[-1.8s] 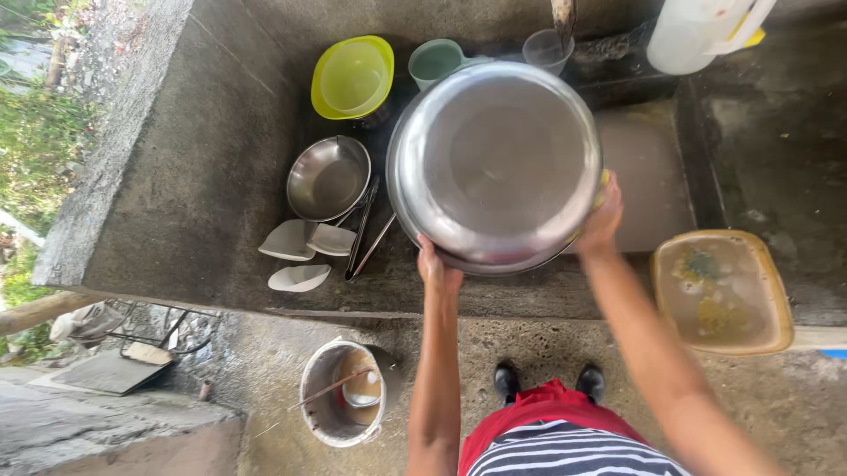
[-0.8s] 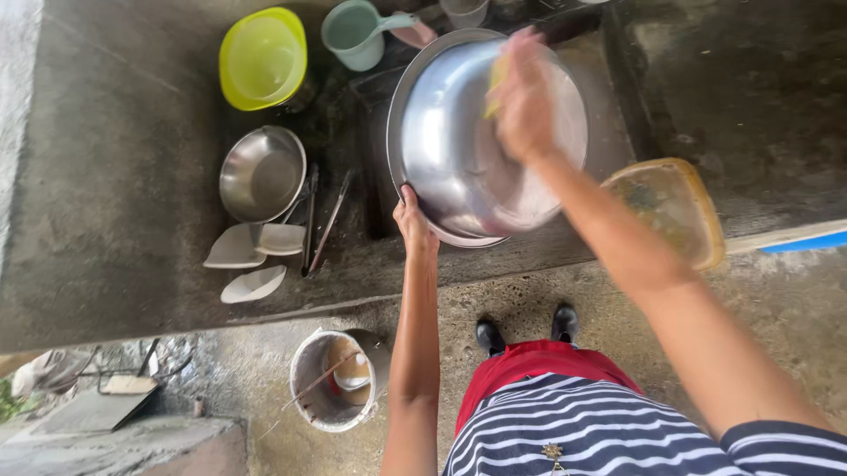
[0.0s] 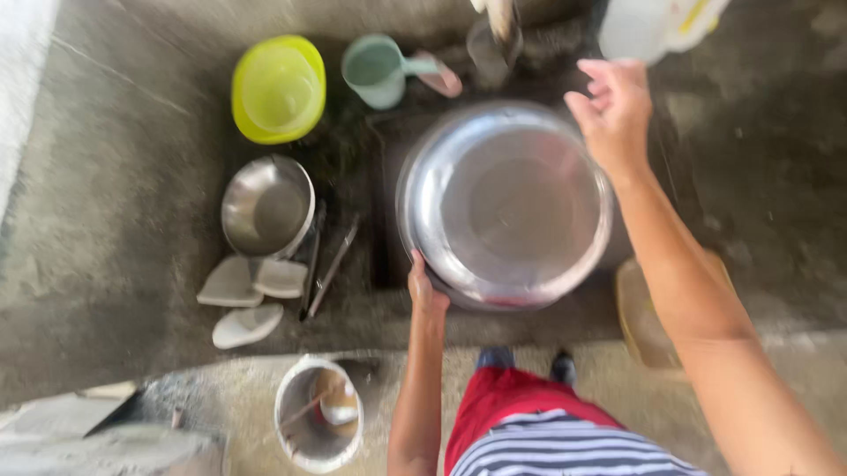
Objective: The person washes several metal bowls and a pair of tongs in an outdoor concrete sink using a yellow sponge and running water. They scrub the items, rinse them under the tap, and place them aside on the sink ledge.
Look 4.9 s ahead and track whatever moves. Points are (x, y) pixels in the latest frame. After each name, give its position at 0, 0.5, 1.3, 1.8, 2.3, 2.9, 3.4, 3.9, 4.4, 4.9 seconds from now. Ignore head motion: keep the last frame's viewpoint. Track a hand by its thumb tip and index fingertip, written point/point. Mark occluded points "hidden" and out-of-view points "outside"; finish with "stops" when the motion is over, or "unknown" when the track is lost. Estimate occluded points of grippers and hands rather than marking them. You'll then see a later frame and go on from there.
large stainless steel basin: (504, 205) (493, 197) (492, 169) (505, 160) (509, 158) (487, 177) (501, 178) (466, 179) (499, 172) (511, 156)
white tap handle: (480, 4) (505, 17) (470, 45) stops
left hand: (413, 255)/(431, 248) (410, 221)/(427, 220) (415, 191)/(432, 196) (423, 174)/(438, 187) (434, 163)/(436, 185) (507, 137)/(492, 108) (500, 147)/(469, 117) (391, 226)/(403, 222) (420, 189)/(426, 203) (427, 170)/(440, 176)
right hand: (573, 109)/(585, 81) (507, 27)/(512, 6) (446, 97)/(455, 96) (453, 117)/(458, 103) (466, 109)/(467, 96) (564, 149)/(558, 167) (587, 176)/(571, 183) (529, 165)/(511, 169) (469, 127)/(472, 110) (442, 167)/(440, 150)

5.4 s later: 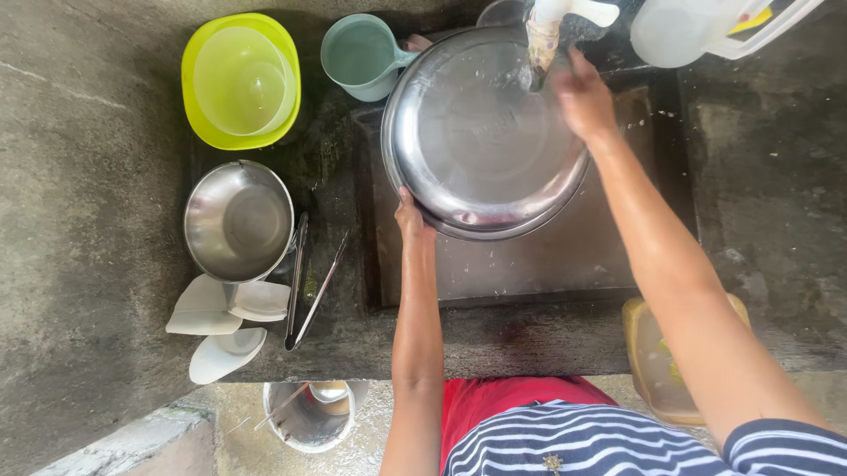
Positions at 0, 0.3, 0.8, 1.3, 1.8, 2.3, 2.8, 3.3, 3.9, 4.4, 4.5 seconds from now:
large stainless steel basin: (487, 132) (487, 143) (510, 158) (620, 112) (548, 117) (499, 116) (479, 195) (601, 171) (539, 125) (473, 133) (466, 134)
left hand: (400, 187)/(416, 181) (402, 192)/(415, 187) (413, 191)/(427, 190) (499, 87)/(489, 79) (439, 131)/(445, 134) (388, 162)/(402, 159) (368, 216)/(359, 197) (475, 193)/(465, 174) (445, 162)/(446, 149) (396, 196)/(394, 193) (393, 202)/(391, 198)
right hand: (555, 85)/(568, 63) (501, 82)/(518, 42) (602, 110)/(595, 110) (721, 137)/(711, 118) (685, 102)/(654, 105) (592, 101)/(583, 98) (556, 119)/(537, 88) (709, 118)/(715, 63) (589, 140)/(598, 130) (520, 156)/(521, 129) (533, 135)/(546, 106)

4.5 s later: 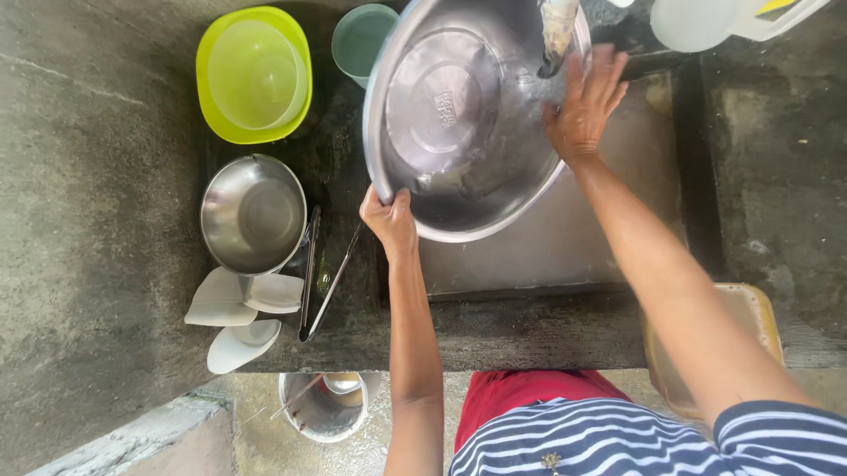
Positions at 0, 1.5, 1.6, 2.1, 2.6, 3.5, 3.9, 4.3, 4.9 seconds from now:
large stainless steel basin: (476, 110) (490, 103) (492, 102) (489, 94) (508, 105) (468, 135) (545, 185) (603, 157) (589, 197)
left hand: (403, 186)/(401, 182) (407, 173)/(400, 181) (409, 177)/(402, 184) (411, 174)/(401, 187) (422, 177)/(413, 190) (385, 198)/(378, 183) (438, 199)/(424, 184) (551, 205)/(565, 158) (477, 179)/(464, 167)
right hand: (550, 104)/(564, 71) (518, 114)/(517, 109) (517, 114)/(517, 109) (516, 111)/(517, 104) (535, 111)/(535, 104) (567, 110)/(575, 82) (643, 155)/(639, 114) (690, 141)/(690, 88) (689, 120)/(678, 95)

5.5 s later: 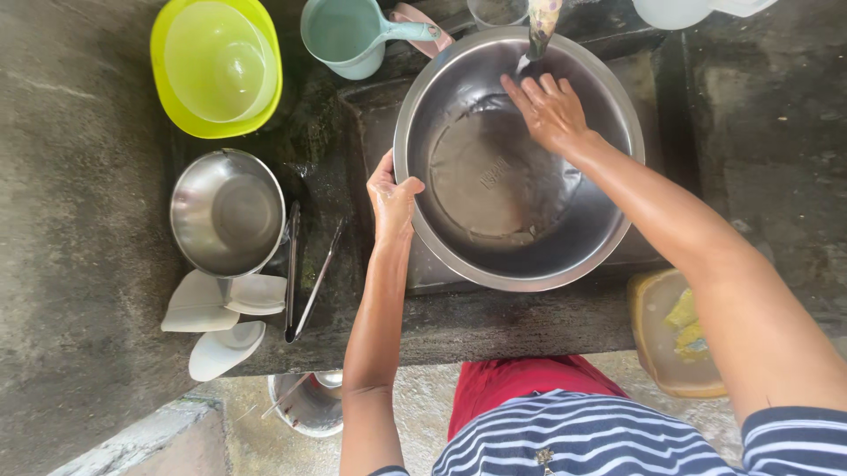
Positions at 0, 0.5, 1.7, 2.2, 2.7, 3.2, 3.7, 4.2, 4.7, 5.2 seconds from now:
large stainless steel basin: (519, 159) (508, 163) (478, 151) (477, 176) (583, 94) (440, 101) (505, 150) (508, 131) (515, 101) (424, 78)
left hand: (420, 186)/(413, 146) (419, 186)/(413, 143) (412, 170)/(401, 126) (387, 191)/(379, 159) (446, 147)/(462, 138) (379, 196)/(386, 178) (422, 194)/(437, 184) (414, 159)/(426, 161) (415, 141)/(430, 151) (340, 155)/(360, 143)
right hand: (530, 106)/(503, 82) (517, 103)/(489, 86) (509, 173)/(501, 164) (566, 153)/(582, 127) (694, 83)/(708, 64) (510, 16)/(528, 18) (613, 79)/(600, 86) (523, 52)/(522, 43) (452, 139)/(435, 129) (541, 20)/(548, 3)

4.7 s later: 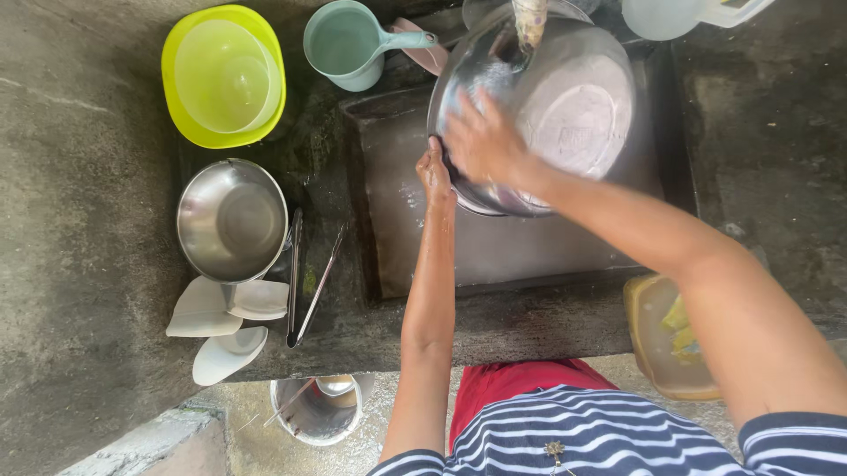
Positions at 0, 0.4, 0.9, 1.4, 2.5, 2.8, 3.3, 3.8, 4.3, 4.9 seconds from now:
large stainless steel basin: (532, 108) (442, 82) (454, 139) (603, 136) (456, 170) (459, 182) (502, 247) outside outside outside
left hand: (431, 144)/(445, 155) (355, 155)/(375, 144) (385, 171)/(405, 169) (467, 152)/(471, 134) (392, 184)/(381, 169) (412, 204)/(398, 197) (541, 262)/(536, 236) outside outside outside
right hand: (468, 143)/(452, 133) (563, 29)/(570, 13) (536, 75)/(535, 89) (741, 154)/(753, 105) (532, 25)/(548, 13) (445, 251)/(438, 169) (575, 264)/(561, 265) outside outside outside

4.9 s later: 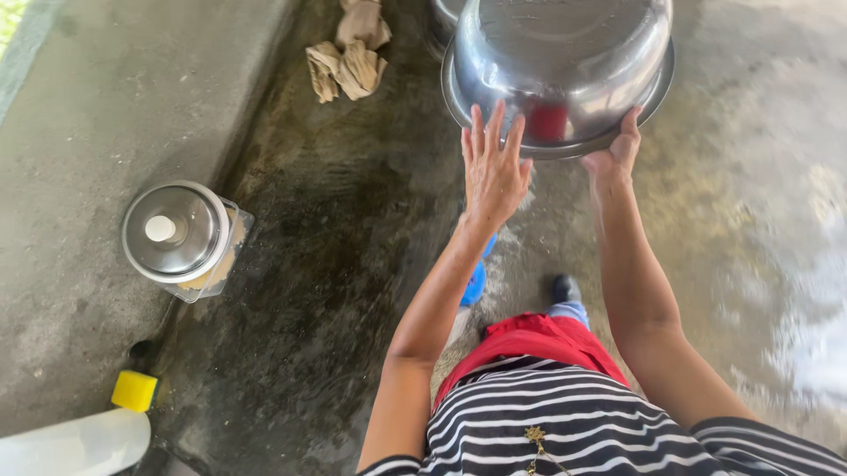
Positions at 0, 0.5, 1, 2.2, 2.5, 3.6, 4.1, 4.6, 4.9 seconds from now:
large stainless steel basin: (559, 63) (504, 15) (504, 90) hidden hidden hidden hidden hidden hidden
left hand: (528, 163)/(520, 120) (509, 150)/(495, 115) (506, 142)/(489, 115) outside outside outside outside outside outside
right hand: (642, 110)/(611, 98) (582, 43)/(550, 33) (558, 65)/(535, 54) outside (343, 472)/(317, 468) outside outside outside outside

